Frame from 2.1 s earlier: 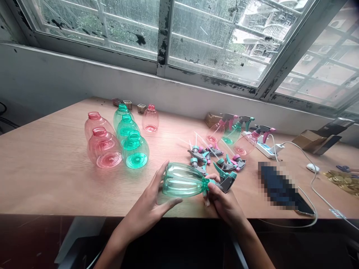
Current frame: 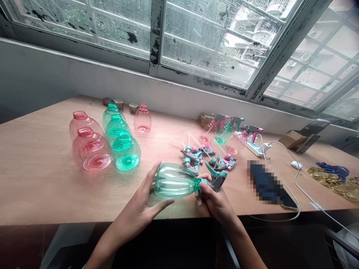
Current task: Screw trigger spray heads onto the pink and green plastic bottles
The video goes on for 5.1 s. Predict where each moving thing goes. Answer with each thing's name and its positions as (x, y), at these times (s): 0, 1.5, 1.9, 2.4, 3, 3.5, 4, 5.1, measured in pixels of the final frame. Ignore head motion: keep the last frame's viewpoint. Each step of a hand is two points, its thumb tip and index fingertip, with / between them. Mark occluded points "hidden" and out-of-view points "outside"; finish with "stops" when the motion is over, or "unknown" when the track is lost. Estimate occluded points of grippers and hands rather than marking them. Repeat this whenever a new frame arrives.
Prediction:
left hand: (171, 196)/(161, 162) (170, 194)/(160, 161) (170, 194)/(160, 161) (171, 193)/(160, 161) (171, 194)/(160, 161) (171, 193)/(160, 160) (167, 190)/(158, 160) (177, 214)/(158, 164)

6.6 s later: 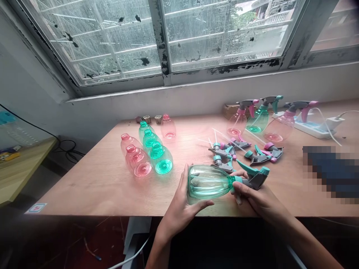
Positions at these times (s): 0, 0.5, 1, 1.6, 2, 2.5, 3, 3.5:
left hand: (213, 202)/(189, 162) (210, 198)/(187, 161) (207, 195)/(189, 161) (213, 199)/(187, 160) (213, 199)/(190, 162) (214, 201)/(190, 161) (208, 194)/(191, 161) (208, 192)/(190, 160)

